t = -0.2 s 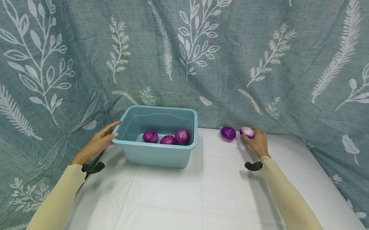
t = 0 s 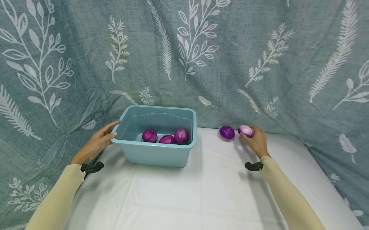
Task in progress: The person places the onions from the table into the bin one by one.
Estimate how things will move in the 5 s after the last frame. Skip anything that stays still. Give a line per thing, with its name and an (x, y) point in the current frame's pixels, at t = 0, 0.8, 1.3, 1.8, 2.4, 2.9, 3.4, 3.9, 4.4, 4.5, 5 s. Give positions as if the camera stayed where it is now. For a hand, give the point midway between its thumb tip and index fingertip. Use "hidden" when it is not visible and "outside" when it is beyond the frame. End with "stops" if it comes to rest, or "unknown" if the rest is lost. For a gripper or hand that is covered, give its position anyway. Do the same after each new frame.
pale purple and white onion: (246, 132) (235, 129) (223, 126) (211, 125) (196, 125) (187, 130) (180, 138) hidden hidden hidden hidden
right hand: (248, 129) (237, 127) (226, 126) (215, 125) (201, 126) (192, 131) (190, 134) (201, 130) (217, 127) (219, 127) (228, 130)

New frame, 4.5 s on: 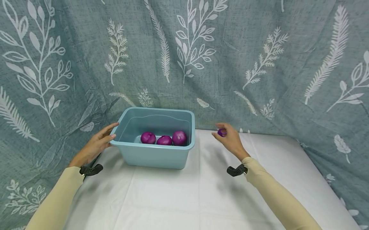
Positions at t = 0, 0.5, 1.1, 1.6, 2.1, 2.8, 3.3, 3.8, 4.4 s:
dark purple onion: (223, 133) (225, 134) (225, 134) (225, 133) (225, 135) (223, 133) (218, 130) (209, 128) (198, 126)
right hand: (217, 129) (226, 131) (229, 132) (228, 132) (228, 133) (227, 131) (222, 128) (214, 126) (204, 126)

